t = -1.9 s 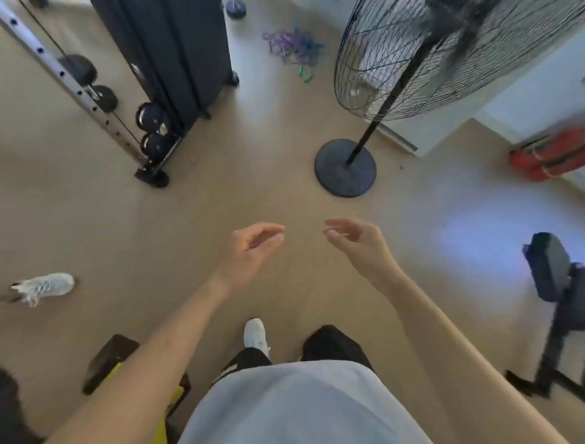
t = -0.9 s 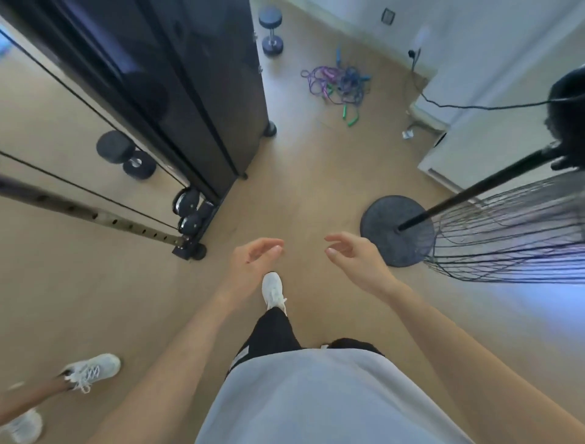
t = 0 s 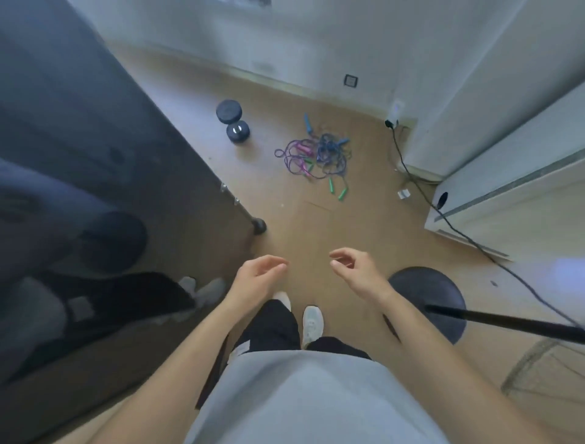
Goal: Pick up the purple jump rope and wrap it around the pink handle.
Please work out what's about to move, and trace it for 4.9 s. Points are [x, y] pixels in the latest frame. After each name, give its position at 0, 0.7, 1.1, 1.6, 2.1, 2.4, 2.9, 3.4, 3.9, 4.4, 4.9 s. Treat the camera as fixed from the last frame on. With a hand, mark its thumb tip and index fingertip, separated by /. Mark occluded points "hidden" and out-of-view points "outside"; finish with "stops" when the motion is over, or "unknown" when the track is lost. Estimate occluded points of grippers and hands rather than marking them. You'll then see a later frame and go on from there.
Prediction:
purple jump rope with pink handles: [298, 157] [298, 157] [298, 157] [298, 157] [298, 157] [302, 157] [301, 160] [305, 136] [317, 115] [321, 104] [318, 122]
left hand: [284, 266]/[289, 265] [306, 98]/[308, 103] [312, 37]/[313, 42] [309, 28]/[309, 28] [296, 121]/[296, 123] [304, 129]/[308, 129] [298, 141]/[300, 141] [310, 118]/[308, 117] [333, 76]/[328, 77] [346, 40]/[343, 41] [344, 76]/[343, 76]
right hand: [331, 262]/[328, 258] [341, 114]/[339, 112] [350, 64]/[349, 61] [328, 55]/[330, 61] [289, 134]/[291, 138] [291, 142]/[292, 145] [290, 151]/[292, 152] [301, 125]/[310, 130] [310, 122]/[311, 120] [310, 127]/[311, 122] [299, 150]/[302, 152]

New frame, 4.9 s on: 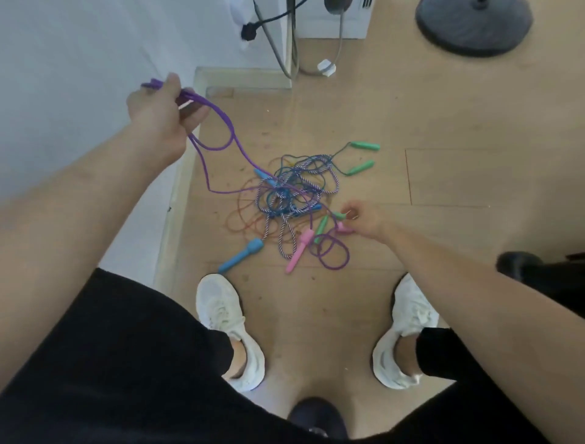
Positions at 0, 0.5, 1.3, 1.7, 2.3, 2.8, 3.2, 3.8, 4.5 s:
purple jump rope with pink handles: [270, 197] [280, 204] [272, 202] [271, 209] [298, 157] [296, 131] [329, 85] [335, 60] [301, 92]
left hand: [178, 80]/[173, 89] [231, 109]/[227, 118] [227, 134]/[226, 140] [222, 140]/[222, 145] [242, 154]/[243, 146] [286, 140]/[290, 136] [272, 121]/[272, 127] [240, 72]/[239, 89] [266, 133]/[250, 108]
right hand: [346, 225]/[345, 219] [352, 236]/[365, 225] [301, 241]/[309, 245] [295, 247]/[303, 253] [339, 153]/[341, 151] [322, 112]/[333, 110] [381, 52]/[388, 58] [369, 51]/[366, 54] [314, 73]/[313, 84]

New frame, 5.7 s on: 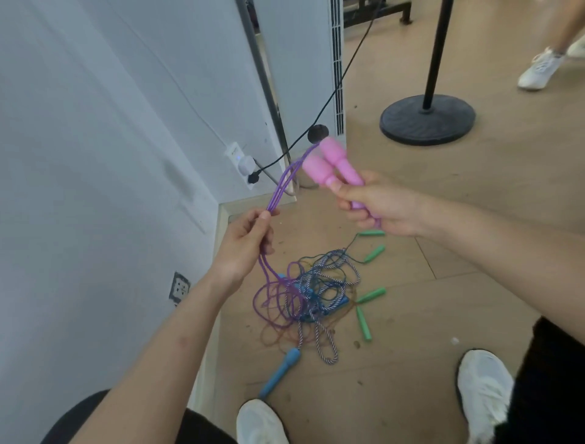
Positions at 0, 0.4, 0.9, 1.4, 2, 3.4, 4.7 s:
purple jump rope with pink handles: [311, 197] [322, 200] [328, 212] [336, 223] [314, 267] [319, 219] [313, 280]
left hand: [264, 212]/[278, 216] [305, 230]/[312, 239] [325, 246]/[317, 270] [303, 256]/[299, 260] [311, 245]/[311, 238] [320, 248]/[313, 223] [322, 264]/[309, 249]
right hand: [330, 187]/[336, 192] [329, 178]/[340, 195] [328, 204]/[310, 214] [357, 232]/[360, 225] [322, 294]/[328, 270] [325, 234]/[315, 204] [324, 306]/[319, 282]

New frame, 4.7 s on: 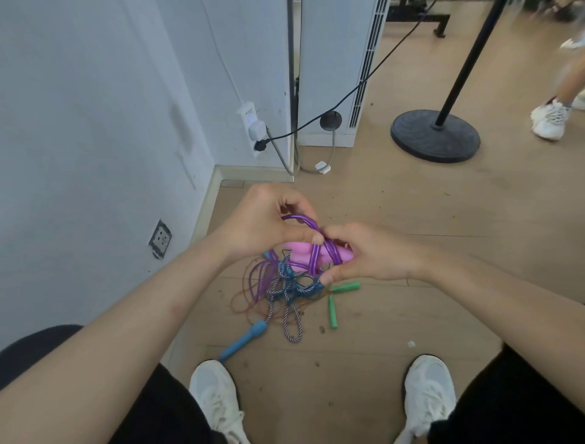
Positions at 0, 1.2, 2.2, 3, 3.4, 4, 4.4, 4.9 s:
purple jump rope with pink handles: [311, 254] [318, 223] [273, 185] [322, 261] [325, 254] [294, 207] [264, 186] [284, 212]
left hand: [325, 240]/[315, 223] [322, 246]/[316, 215] [276, 176]/[267, 181] [314, 289]/[318, 254] [328, 273]/[312, 245] [293, 208]/[302, 203] [255, 171]/[256, 181] [291, 224]/[269, 204]
right hand: [315, 280]/[316, 257] [351, 180]/[322, 215] [323, 250]/[328, 251] [327, 224]/[326, 229] [335, 220]/[335, 222] [367, 215]/[355, 199] [370, 228]/[371, 221] [353, 222]/[341, 219]

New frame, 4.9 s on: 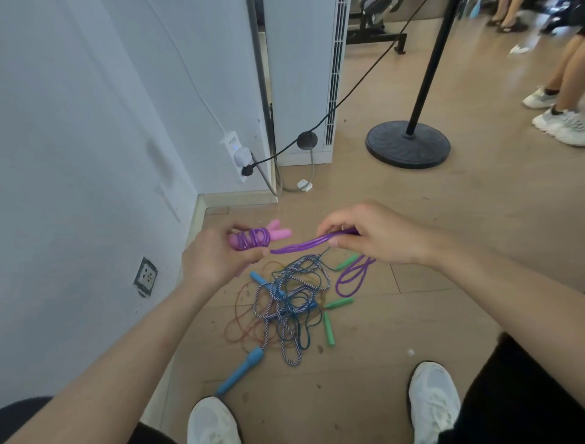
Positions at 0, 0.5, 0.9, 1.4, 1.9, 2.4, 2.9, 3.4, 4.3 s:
purple jump rope with pink handles: [263, 239] [316, 283] [306, 252] [238, 197] [245, 213] [303, 256] [287, 228] [250, 203] [305, 280]
left hand: [272, 249]/[249, 232] [305, 308]/[315, 271] [308, 280]/[305, 245] [232, 196]/[230, 201] [252, 220]/[234, 207] [292, 276]/[296, 247] [287, 248]/[293, 223] [246, 201]/[253, 202] [294, 301]/[299, 269]
right hand: [330, 241]/[319, 240] [331, 223]/[332, 219] [341, 205]/[338, 205] [344, 212]/[341, 211] [315, 254]/[321, 254] [330, 218]/[331, 209] [343, 197]/[334, 195] [324, 247]/[325, 249] [328, 248]/[336, 246]

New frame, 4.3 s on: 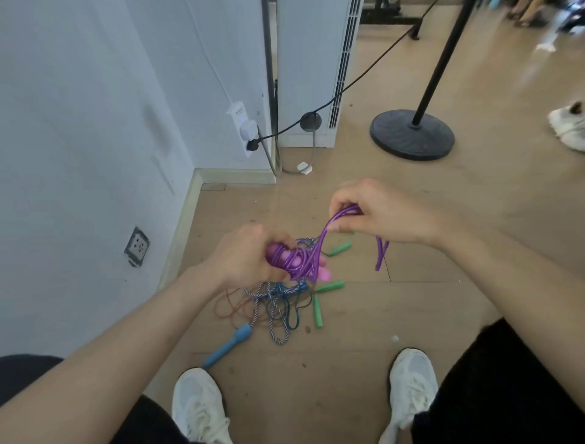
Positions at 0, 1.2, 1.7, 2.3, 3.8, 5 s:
purple jump rope with pink handles: [300, 259] [246, 181] [287, 225] [308, 251] [293, 229] [297, 224]
left hand: [287, 279]/[294, 248] [242, 185]/[252, 174] [289, 246]/[287, 216] [316, 253]/[310, 237] [267, 189]/[272, 199] [256, 186]/[247, 201]
right hand: [326, 228]/[335, 227] [309, 240]/[315, 242] [307, 229]/[306, 224] [306, 202]/[306, 200] [293, 237]/[289, 225] [286, 245]/[297, 229]

